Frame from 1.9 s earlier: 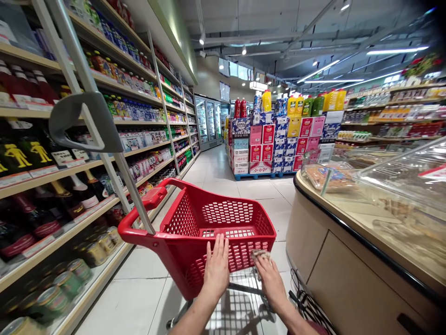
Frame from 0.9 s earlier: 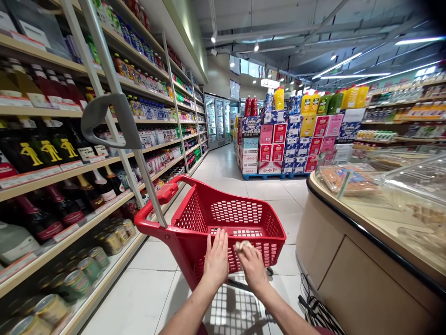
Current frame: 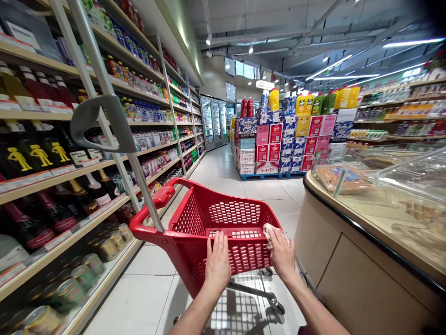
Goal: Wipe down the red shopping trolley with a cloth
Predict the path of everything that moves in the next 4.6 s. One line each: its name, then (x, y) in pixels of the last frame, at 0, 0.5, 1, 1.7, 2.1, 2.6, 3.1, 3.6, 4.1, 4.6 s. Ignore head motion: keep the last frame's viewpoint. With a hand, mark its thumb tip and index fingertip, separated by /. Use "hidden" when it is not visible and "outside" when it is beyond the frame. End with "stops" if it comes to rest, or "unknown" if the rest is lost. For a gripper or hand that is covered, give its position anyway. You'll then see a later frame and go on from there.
small whitish patterned cloth: (270, 234) (274, 237) (262, 236) (272, 235) (274, 235) (276, 236) (262, 235) (256, 236) (251, 238) (252, 237)
left hand: (226, 260)/(227, 237) (230, 263)/(231, 238) (231, 264)/(232, 239) (233, 261)/(234, 239) (235, 260)/(235, 239) (234, 261)/(235, 239) (234, 260)/(235, 240) (235, 261)/(236, 240) (234, 262)/(236, 241) (241, 248)/(244, 230)
right hand: (270, 246)/(259, 228) (275, 248)/(265, 228) (269, 251)/(259, 230) (273, 247)/(262, 227) (274, 248)/(264, 229) (277, 249)/(267, 229) (268, 251)/(257, 232) (264, 254)/(252, 234) (263, 253)/(249, 235) (252, 245)/(251, 229)

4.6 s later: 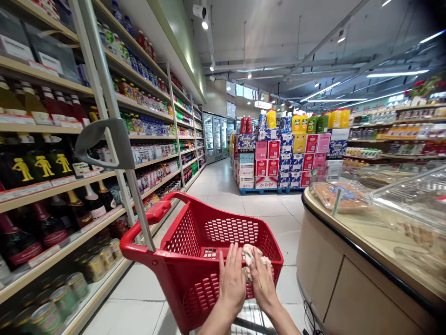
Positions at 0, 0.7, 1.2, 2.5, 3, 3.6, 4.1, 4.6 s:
small whitish patterned cloth: (251, 258) (225, 263) (203, 263) (203, 259) (198, 266) (219, 264) (205, 264) (201, 261)
left hand: (239, 270)/(242, 249) (220, 266)/(227, 258) (195, 263)/(203, 254) (199, 257)/(206, 247) (216, 272)/(224, 256) (218, 256)/(222, 247) (204, 262)/(212, 256) (199, 260)/(207, 249)
right hand: (251, 267)/(250, 249) (254, 268)/(251, 259) (245, 276)/(243, 264) (237, 282)/(233, 265) (236, 283)/(231, 265) (231, 272)/(225, 264) (239, 278)/(229, 264) (255, 275)/(248, 261)

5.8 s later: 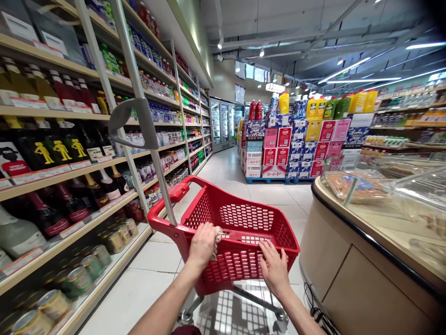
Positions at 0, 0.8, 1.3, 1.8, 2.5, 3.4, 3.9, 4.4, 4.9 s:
small whitish patterned cloth: (216, 239) (219, 238) (225, 239) (232, 240) (223, 238) (218, 236) (205, 231) (212, 234) (226, 238)
left hand: (209, 235)/(214, 227) (213, 240)/(220, 229) (218, 243)/(226, 231) (224, 243)/(231, 232) (214, 241)/(223, 231) (212, 240)/(219, 229) (202, 238)/(209, 226) (206, 239)/(213, 227) (223, 251)/(218, 227)
right hand: (263, 258)/(257, 244) (264, 260)/(257, 244) (263, 259)/(258, 244) (263, 259)/(257, 243) (265, 261)/(257, 244) (264, 257)/(258, 243) (263, 259)/(258, 244) (264, 259)/(259, 245) (229, 246)/(226, 232)

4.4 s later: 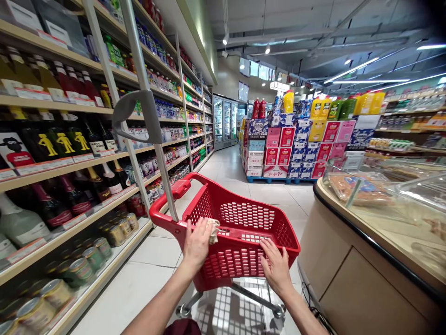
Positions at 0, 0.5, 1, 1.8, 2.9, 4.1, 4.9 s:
small whitish patterned cloth: (212, 231) (226, 235) (235, 232) (270, 242) (258, 238) (280, 244) (250, 242)
left hand: (206, 235)/(213, 225) (222, 248)/(218, 225) (222, 246)/(217, 228) (221, 243)/(218, 230) (229, 248)/(225, 232) (230, 254)/(227, 235) (210, 251)/(210, 230)
right hand: (263, 258)/(258, 244) (229, 243)/(225, 229) (238, 233)/(231, 223) (260, 244)/(257, 232) (259, 246)/(257, 234) (273, 246)/(271, 235) (247, 248)/(244, 235)

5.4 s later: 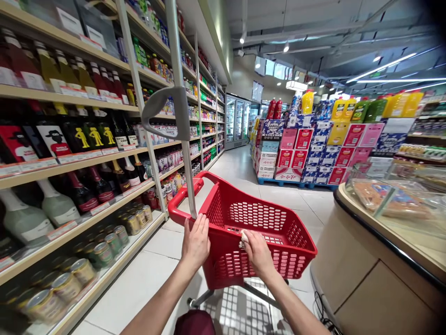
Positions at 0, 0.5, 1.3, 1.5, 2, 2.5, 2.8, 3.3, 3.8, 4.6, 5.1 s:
small whitish patterned cloth: (244, 239) (241, 239) (274, 243) (284, 243) (277, 241) (276, 241) (290, 244) (281, 241) (271, 238) (267, 238) (256, 237)
left hand: (206, 236)/(209, 220) (202, 238)/(208, 219) (236, 251)/(240, 231) (242, 253)/(246, 232) (245, 257)/(246, 234) stops
right hand: (242, 241)/(238, 230) (238, 239)/(234, 229) (277, 247)/(273, 235) (284, 248)/(281, 236) (283, 248)/(280, 236) (283, 249)/(278, 236) (290, 250)/(286, 237) (283, 249)/(277, 236) (276, 247)/(270, 234) (265, 243)/(260, 232) (256, 241)/(250, 231)

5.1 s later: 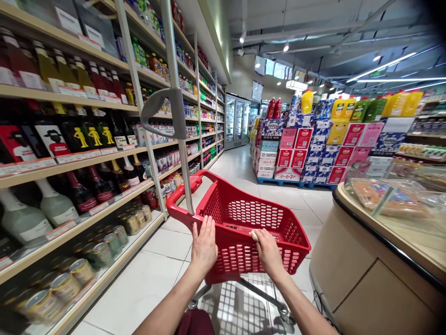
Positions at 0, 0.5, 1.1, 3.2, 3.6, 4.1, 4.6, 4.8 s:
small whitish patterned cloth: (255, 236) (249, 240) (225, 233) (285, 304) (267, 319) (282, 327) (304, 321) (336, 317)
left hand: (213, 243)/(214, 221) (211, 247)/(214, 224) (204, 246)/(207, 223) unknown
right hand: (255, 240)/(249, 230) (246, 240)/(242, 230) (230, 238)/(225, 227) (293, 304)/(287, 288) (275, 326)/(262, 301) outside/(287, 307) outside/(304, 317) (340, 328)/(333, 307)

